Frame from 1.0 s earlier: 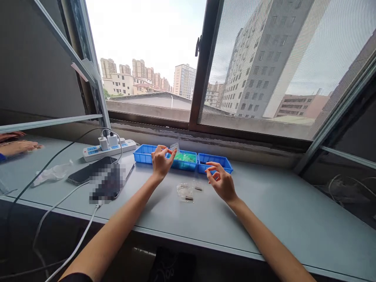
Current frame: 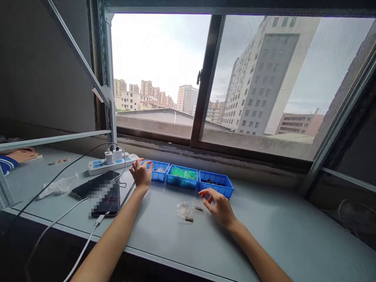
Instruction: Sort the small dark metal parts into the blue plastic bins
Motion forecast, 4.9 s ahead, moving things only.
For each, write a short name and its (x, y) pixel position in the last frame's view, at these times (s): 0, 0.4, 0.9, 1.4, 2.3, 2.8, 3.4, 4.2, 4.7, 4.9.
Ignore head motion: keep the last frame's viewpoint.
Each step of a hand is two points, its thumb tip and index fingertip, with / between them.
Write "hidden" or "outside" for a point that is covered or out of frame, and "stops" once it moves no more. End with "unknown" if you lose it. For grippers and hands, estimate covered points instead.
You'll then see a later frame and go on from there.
small clear bag with metal part: (199, 208) (199, 208) (199, 208) (200, 208) (203, 202) (202, 196) (201, 195) (201, 195) (186, 171) (161, 162)
left hand: (151, 163)/(151, 164) (192, 182)/(190, 182) (194, 190)/(193, 190) (195, 188)/(194, 191) (198, 194)/(195, 194) (200, 199)/(197, 195) (200, 197)/(196, 196) (195, 191)/(195, 193) (183, 173)/(182, 176) (160, 165)/(159, 167)
right hand: (203, 198)/(198, 196) (198, 205)/(196, 200) (198, 208)/(197, 196) (199, 207)/(195, 198) (204, 197)/(203, 199) (203, 193)/(202, 193) (205, 195)/(204, 195) (204, 192)/(204, 196) (206, 190)/(205, 186) (204, 193)/(203, 189)

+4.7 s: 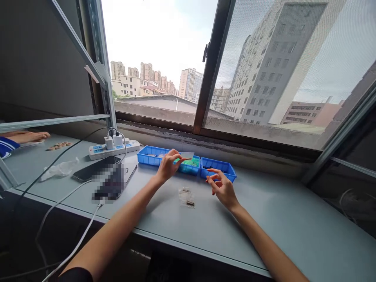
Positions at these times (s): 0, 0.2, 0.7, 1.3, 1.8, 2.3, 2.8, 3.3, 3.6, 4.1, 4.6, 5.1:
small clear bag with metal part: (187, 157) (162, 148) (155, 147) (155, 148) hidden hidden hidden hidden hidden hidden hidden hidden
small clear bag with dark metal pin: (189, 202) (189, 202) (189, 202) (189, 202) (189, 202) (189, 202) (189, 202) (189, 202) (189, 202) (189, 202) (190, 201) (202, 181)
left hand: (184, 159)/(183, 163) (160, 151)/(160, 154) (151, 151)/(151, 153) (152, 149)/(150, 153) (148, 151)/(149, 154) (150, 147)/(153, 149) (149, 147)/(150, 148) (142, 149)/(143, 147) (143, 150)/(145, 147) (167, 150)/(165, 155) (194, 169)/(189, 176) (201, 182)/(200, 175)
right hand: (207, 176)/(206, 172) (206, 179)/(204, 175) (208, 181)/(205, 177) (206, 184)/(204, 182) (206, 185)/(203, 183) (206, 186)/(203, 184) (206, 186)/(203, 184) (205, 187)/(201, 186) (205, 187)/(201, 186) (199, 188)/(197, 189) (190, 204)/(190, 193) (203, 182)/(205, 184)

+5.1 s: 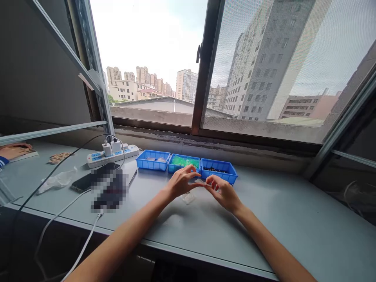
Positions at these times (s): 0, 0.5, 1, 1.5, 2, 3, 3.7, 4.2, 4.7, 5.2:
small clear bag with dark metal pin: (203, 183) (202, 183) (204, 178) (158, 153) (150, 154) hidden hidden hidden hidden hidden
small clear plastic parts bag: (188, 197) (188, 197) (188, 197) (188, 197) (188, 197) (188, 197) (188, 197) (189, 194) (195, 193) (199, 176)
left hand: (203, 184)/(201, 177) (198, 180)/(197, 182) (200, 179)/(198, 181) (153, 154)/(155, 153) (147, 156)/(147, 153) (150, 159)/(151, 157) (200, 179)/(201, 173) (197, 177)/(192, 179) stops
right hand: (204, 184)/(206, 186) (207, 183)/(208, 190) (204, 181)/(204, 174) (206, 184)/(204, 180) (204, 187)/(202, 186) (205, 188)/(202, 189) (191, 205)/(185, 194) (187, 202)/(188, 193) (192, 194)/(195, 197) (200, 178)/(200, 182)

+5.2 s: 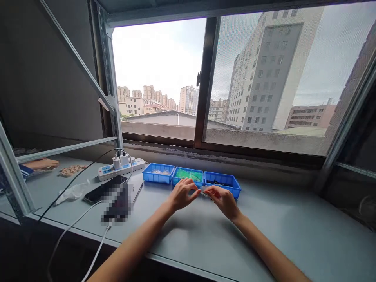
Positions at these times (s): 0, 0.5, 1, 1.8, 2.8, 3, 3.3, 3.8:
small clear plastic parts bag: (203, 190) (203, 183) (210, 183) (157, 167) hidden hidden hidden hidden
left hand: (200, 191)/(197, 193) (201, 186)/(198, 181) (205, 182)/(207, 183) (155, 163)/(154, 167) (169, 167)/(165, 160) (177, 167)/(177, 168) (190, 175)/(193, 175) (201, 184)/(200, 185)
right hand: (204, 192)/(205, 195) (206, 188)/(202, 188) (215, 185)/(208, 189) (205, 193)/(200, 190) (205, 197)/(199, 195) (204, 198)/(200, 201) (203, 200)/(202, 204) (201, 204)/(203, 207)

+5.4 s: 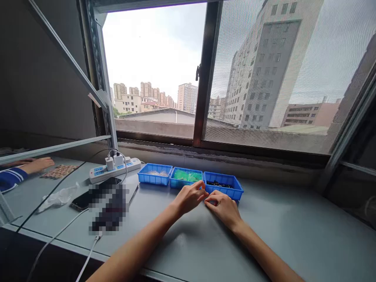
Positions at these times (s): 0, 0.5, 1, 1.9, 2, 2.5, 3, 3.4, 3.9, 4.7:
left hand: (206, 196)/(206, 197) (206, 198)/(195, 206) (201, 200)/(199, 205) (201, 203)/(199, 200) (201, 203)/(199, 201) (202, 203)/(201, 203) (200, 200)/(201, 202) (203, 203)/(200, 203) (202, 199)/(202, 199) (204, 203)/(203, 201)
right hand: (207, 202)/(204, 205) (210, 199)/(210, 204) (214, 201)/(209, 198) (211, 198)/(207, 200) (212, 200)/(206, 199) (211, 201)/(207, 200) (212, 202)/(207, 201) (213, 202)/(206, 201) (212, 200)/(208, 198) (208, 201)/(205, 198)

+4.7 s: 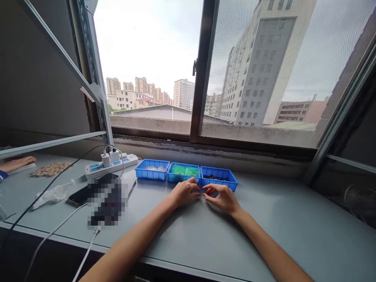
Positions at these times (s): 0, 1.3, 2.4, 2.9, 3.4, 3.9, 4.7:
left hand: (200, 196)/(199, 194) (200, 196)/(201, 197) (204, 203)/(198, 197) (202, 201)/(197, 197) (201, 192)/(197, 195) stops
right hand: (204, 194)/(201, 191) (207, 192)/(201, 190) (207, 190)/(200, 188) (207, 189)/(202, 191) (208, 184)/(202, 188) (213, 184)/(209, 188) (211, 184)/(209, 188)

